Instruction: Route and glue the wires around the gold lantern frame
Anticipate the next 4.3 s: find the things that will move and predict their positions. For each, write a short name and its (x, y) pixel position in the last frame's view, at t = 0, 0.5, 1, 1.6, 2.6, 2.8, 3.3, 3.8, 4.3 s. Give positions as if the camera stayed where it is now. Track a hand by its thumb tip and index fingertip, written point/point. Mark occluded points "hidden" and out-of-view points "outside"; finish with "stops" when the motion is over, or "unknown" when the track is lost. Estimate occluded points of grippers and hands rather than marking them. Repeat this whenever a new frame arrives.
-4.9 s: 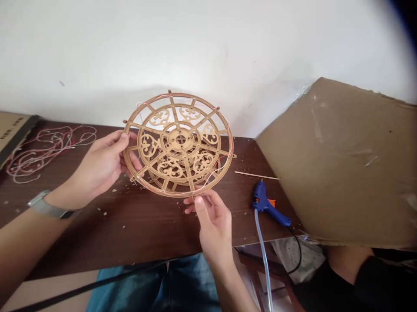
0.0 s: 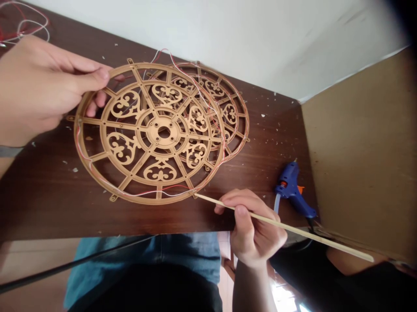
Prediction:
round gold lantern frame with red and white wires: hidden hidden (163, 133) (166, 135) (175, 139) (177, 140) (178, 139) (173, 139) (160, 134)
thin wooden stick: (283, 226) (280, 225) (285, 246) (239, 254) (202, 262) (200, 263) (182, 272) (264, 245) (280, 208)
right hand: (238, 204)/(224, 206) (231, 204)/(219, 206) (226, 211)/(216, 210) (222, 226)/(208, 227) (179, 238)/(160, 237) (177, 236)/(158, 235) (170, 250)/(153, 248) (229, 213)/(221, 204) (248, 176)/(243, 169)

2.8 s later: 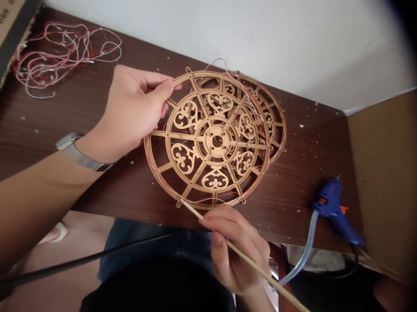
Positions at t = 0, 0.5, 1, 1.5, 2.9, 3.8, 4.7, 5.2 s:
round gold lantern frame with red and white wires: (217, 140) (217, 140) (212, 139) (198, 134) (202, 137) (202, 139) (209, 112) (248, 79)
thin wooden stick: (245, 257) (227, 262) (314, 255) (326, 221) (292, 226) (346, 225) (302, 238) (227, 250)
left hand: (175, 84)/(181, 100) (172, 87)/(181, 97) (172, 81)/(180, 86) (168, 74)/(169, 74) (170, 71)/(170, 63) (168, 75)/(170, 67) (152, 59)/(162, 62) (147, 66)/(157, 74)
right hand: (218, 229)/(203, 225) (212, 241)/(199, 235) (270, 217)/(263, 206) (289, 184)/(282, 176) (274, 181)/(271, 172) (311, 187)/(294, 175) (293, 192)/(290, 181) (213, 196)/(215, 168)

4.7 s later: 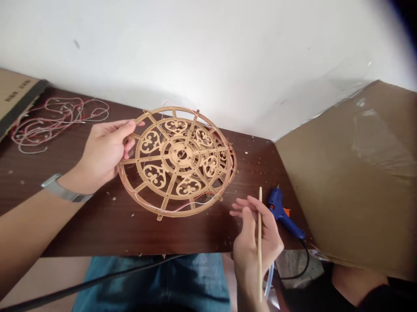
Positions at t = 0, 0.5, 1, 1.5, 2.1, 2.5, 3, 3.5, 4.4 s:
round gold lantern frame with red and white wires: (181, 154) (197, 139) (221, 136) (221, 171) (212, 167) (196, 158) (208, 138) (222, 139) (228, 142)
thin wooden stick: (260, 244) (200, 263) (230, 256) (320, 242) (302, 227) (285, 223) (262, 226) (242, 228) (263, 223)
left hand: (138, 127)/(146, 128) (136, 133)/(142, 138) (142, 132)/(157, 149) (152, 129)/(157, 140) (157, 135)/(162, 147) (146, 124)/(150, 133) (153, 132)/(151, 141) (178, 157)/(170, 160) (182, 171)/(181, 162)
right hand: (246, 206)/(246, 198) (185, 218)/(188, 195) (213, 200)/(214, 193) (286, 195)/(267, 191) (273, 188)/(254, 185) (259, 187)/(243, 179) (257, 193)/(242, 183) (226, 188)/(225, 184) (247, 189)/(241, 185)

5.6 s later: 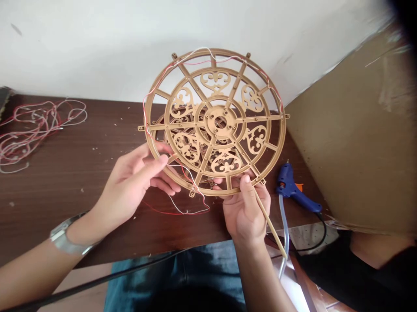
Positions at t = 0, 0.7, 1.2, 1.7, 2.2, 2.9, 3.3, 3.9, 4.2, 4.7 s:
round gold lantern frame with red and white wires: (220, 122) (200, 130) (202, 133) stops
thin wooden stick: (266, 216) (310, 240) (268, 198) (269, 208) (266, 235) (225, 242) (197, 245) (202, 239) (211, 239) (224, 235)
right hand: (243, 176)/(237, 170) (259, 208)/(240, 201) (210, 184)/(201, 185) (211, 188)/(202, 187) (207, 196)/(199, 195) (199, 205)/(190, 199) (187, 212)/(182, 202) (190, 211)/(184, 200) (195, 213)/(186, 204) (200, 206)/(191, 202)

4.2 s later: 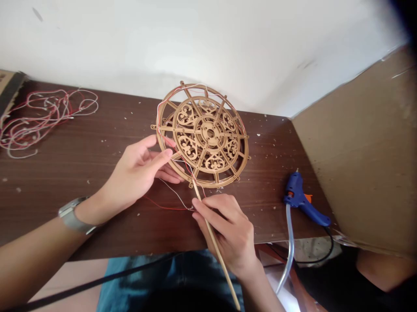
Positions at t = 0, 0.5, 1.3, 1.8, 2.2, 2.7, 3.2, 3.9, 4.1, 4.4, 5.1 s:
round gold lantern frame with red and white wires: (209, 133) (211, 133) (219, 136) (224, 137) (220, 137) (214, 138) stops
thin wooden stick: (215, 243) (229, 240) (238, 240) (240, 238) (255, 226) (256, 225) (254, 225) (257, 232) (261, 230) (277, 228) (271, 243)
left hand: (179, 151)/(177, 147) (180, 151)/(176, 148) (182, 158)/(180, 144) (182, 158)/(182, 143) (186, 161)/(182, 143) (188, 163)/(185, 145) stops
right hand: (200, 214)/(192, 204) (205, 207)/(197, 203) (213, 207)/(198, 202) (216, 205)/(199, 202) (224, 199)/(208, 204) (227, 201)/(211, 204) (228, 200)/(212, 205) (222, 205)/(216, 204) (223, 205)/(218, 204) (224, 204)/(218, 205) (217, 209)/(211, 206)

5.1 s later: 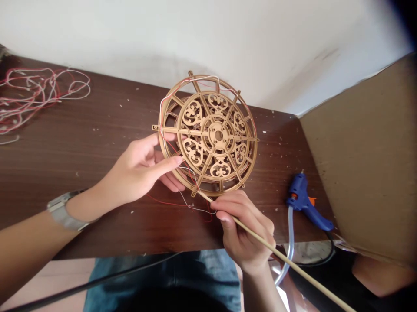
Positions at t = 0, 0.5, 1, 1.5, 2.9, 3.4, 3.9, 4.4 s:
thin wooden stick: (276, 252) (245, 253) (260, 252) (273, 257) (265, 244) (256, 246) (258, 243) (250, 242)
right hand: (217, 211)/(211, 207) (210, 222)/(206, 214) (218, 223)/(209, 214) (225, 226)/(213, 217) (225, 215)/(218, 211) (224, 215)/(222, 203) (231, 211)/(223, 200) (227, 211)/(218, 204)

